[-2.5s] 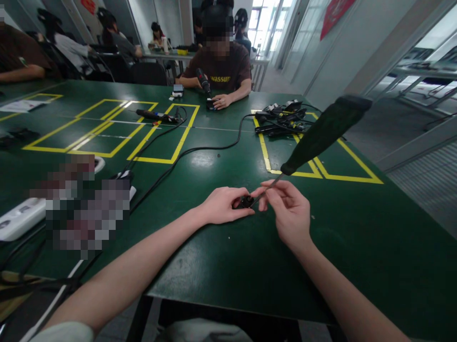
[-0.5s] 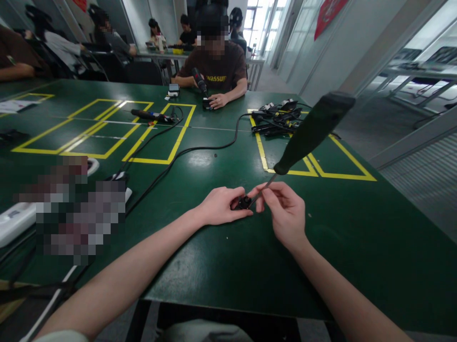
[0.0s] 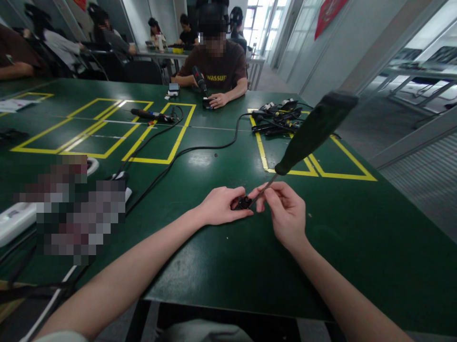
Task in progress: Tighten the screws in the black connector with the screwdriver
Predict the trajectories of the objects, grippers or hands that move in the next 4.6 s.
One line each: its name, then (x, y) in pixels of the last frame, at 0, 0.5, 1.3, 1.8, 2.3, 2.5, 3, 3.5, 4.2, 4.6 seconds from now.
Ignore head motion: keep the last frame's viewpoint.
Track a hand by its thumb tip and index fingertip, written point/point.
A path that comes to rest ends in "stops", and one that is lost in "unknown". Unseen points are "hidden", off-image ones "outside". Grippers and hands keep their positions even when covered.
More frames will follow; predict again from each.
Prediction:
green-handled screwdriver: (294, 152) (296, 152) (300, 158) (304, 162) (297, 162) (302, 156) (304, 159) (307, 160) stops
right hand: (264, 188)/(258, 192) (264, 188)/(259, 191) (263, 189)/(258, 194) (261, 191)/(264, 196) (261, 192)/(259, 196) (263, 189)/(256, 193) (256, 192)/(259, 188) (260, 191)/(255, 193) (262, 189)/(260, 191) (264, 189)/(270, 194)

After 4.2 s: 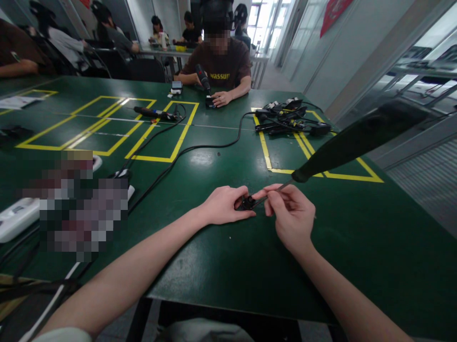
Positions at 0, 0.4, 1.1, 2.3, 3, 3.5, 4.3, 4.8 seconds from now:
green-handled screwdriver: (320, 161) (317, 159) (300, 152) (304, 155) (308, 151) (310, 160) (309, 157) (298, 157)
right hand: (267, 189)/(264, 191) (268, 189)/(274, 195) (267, 189)/(264, 184) (264, 191)/(265, 189) (269, 189)/(272, 184) (264, 191)/(265, 194) (265, 191)/(261, 187) (260, 195)/(262, 192)

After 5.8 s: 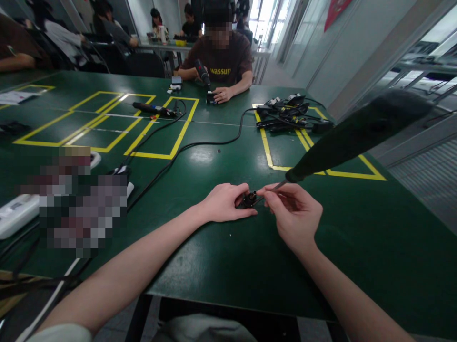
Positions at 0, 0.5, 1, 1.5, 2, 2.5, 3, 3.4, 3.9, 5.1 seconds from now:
green-handled screwdriver: (316, 159) (309, 150) (307, 150) (318, 152) (320, 160) (321, 152) (306, 151) (306, 151) (307, 145) (316, 150)
right hand: (261, 192)/(264, 190) (265, 190)/(264, 184) (263, 190)/(266, 185) (265, 190)/(266, 186) (260, 192)/(266, 194) (263, 188)/(268, 188) (262, 190)/(264, 193) (264, 189)/(263, 191) (271, 184)/(262, 184) (269, 186)/(265, 189)

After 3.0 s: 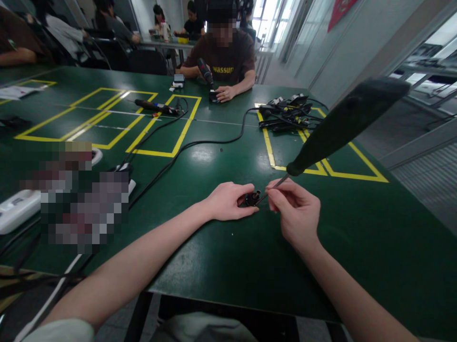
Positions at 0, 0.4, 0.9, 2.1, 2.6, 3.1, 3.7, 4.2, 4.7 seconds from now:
green-handled screwdriver: (312, 151) (312, 151) (313, 145) (323, 149) (319, 145) (322, 149) (314, 150) (317, 147) (307, 155)
right hand: (265, 190)/(268, 192) (267, 189)/(267, 190) (275, 183)/(265, 184) (273, 186)/(268, 188) (272, 184)/(264, 183) (268, 186)/(263, 187) (268, 187)/(265, 192) (272, 186)/(264, 189) (267, 191)/(264, 191)

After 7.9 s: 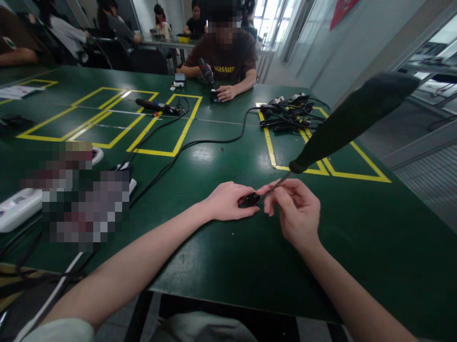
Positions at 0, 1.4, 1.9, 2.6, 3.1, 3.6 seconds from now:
green-handled screwdriver: (316, 148) (313, 162) (314, 149) (335, 143) (259, 172) (250, 179)
left hand: (258, 210)/(252, 205) (258, 209)/(247, 206) (257, 210)/(248, 206) (256, 208)/(246, 207) (253, 211)/(242, 208) (246, 209)/(242, 202)
right hand: (271, 188)/(271, 188) (257, 195)/(264, 190) (266, 187)/(266, 191) (280, 183)/(271, 187) (259, 180)/(264, 189) (256, 193)/(255, 197)

